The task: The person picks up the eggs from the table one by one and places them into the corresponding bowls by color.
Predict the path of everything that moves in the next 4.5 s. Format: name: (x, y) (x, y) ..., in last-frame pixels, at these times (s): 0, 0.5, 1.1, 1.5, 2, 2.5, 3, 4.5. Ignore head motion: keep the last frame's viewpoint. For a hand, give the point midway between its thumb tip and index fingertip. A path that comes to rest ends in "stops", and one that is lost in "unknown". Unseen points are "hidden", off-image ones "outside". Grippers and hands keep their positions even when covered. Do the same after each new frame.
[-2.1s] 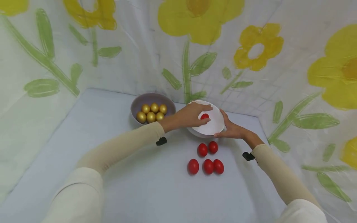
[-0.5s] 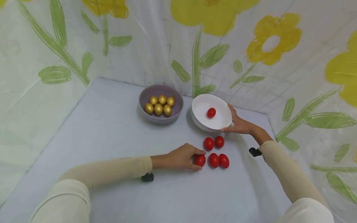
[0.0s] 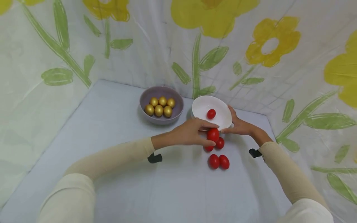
red egg: (213, 135) (207, 105) (204, 111) (205, 112) stops
left hand: (215, 136) (208, 107) (201, 112) (202, 113) (204, 114) (220, 101) (220, 123) (210, 145)

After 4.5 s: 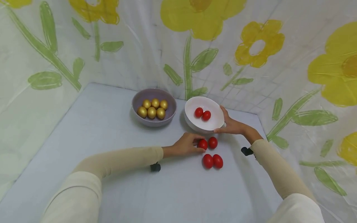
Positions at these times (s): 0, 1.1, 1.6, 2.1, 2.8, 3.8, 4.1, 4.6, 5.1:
red egg: (202, 145) (205, 113) (195, 109) hidden hidden hidden (199, 113) stops
left hand: (203, 145) (206, 114) (193, 111) (193, 110) (195, 111) (211, 106) (215, 124) (210, 158) (209, 160)

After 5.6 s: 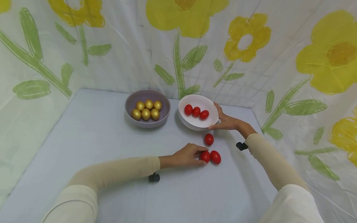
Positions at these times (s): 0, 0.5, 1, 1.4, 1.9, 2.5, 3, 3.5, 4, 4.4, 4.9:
red egg: (205, 157) (208, 144) (192, 106) hidden hidden hidden hidden hidden (187, 114) stops
left hand: (205, 157) (208, 144) (193, 108) (185, 110) (187, 111) (188, 112) (188, 113) (196, 112) (219, 137) (209, 139) (209, 138)

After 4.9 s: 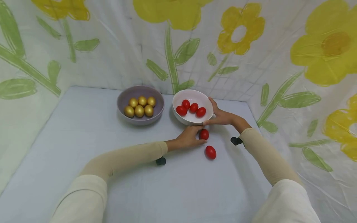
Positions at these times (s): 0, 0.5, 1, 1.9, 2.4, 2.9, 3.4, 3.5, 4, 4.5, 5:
red egg: (204, 134) (204, 135) (204, 141) (192, 109) (191, 110) (191, 112) stops
left hand: (204, 134) (205, 136) (205, 142) (191, 111) (190, 114) (187, 116) (188, 116) (189, 116) (207, 122) (203, 155) (207, 155)

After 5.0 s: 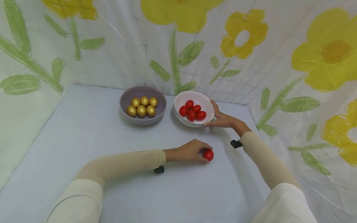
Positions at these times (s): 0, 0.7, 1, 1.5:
red egg: (208, 155) (210, 133) (193, 103) hidden
left hand: (208, 156) (209, 134) (193, 107) (181, 103)

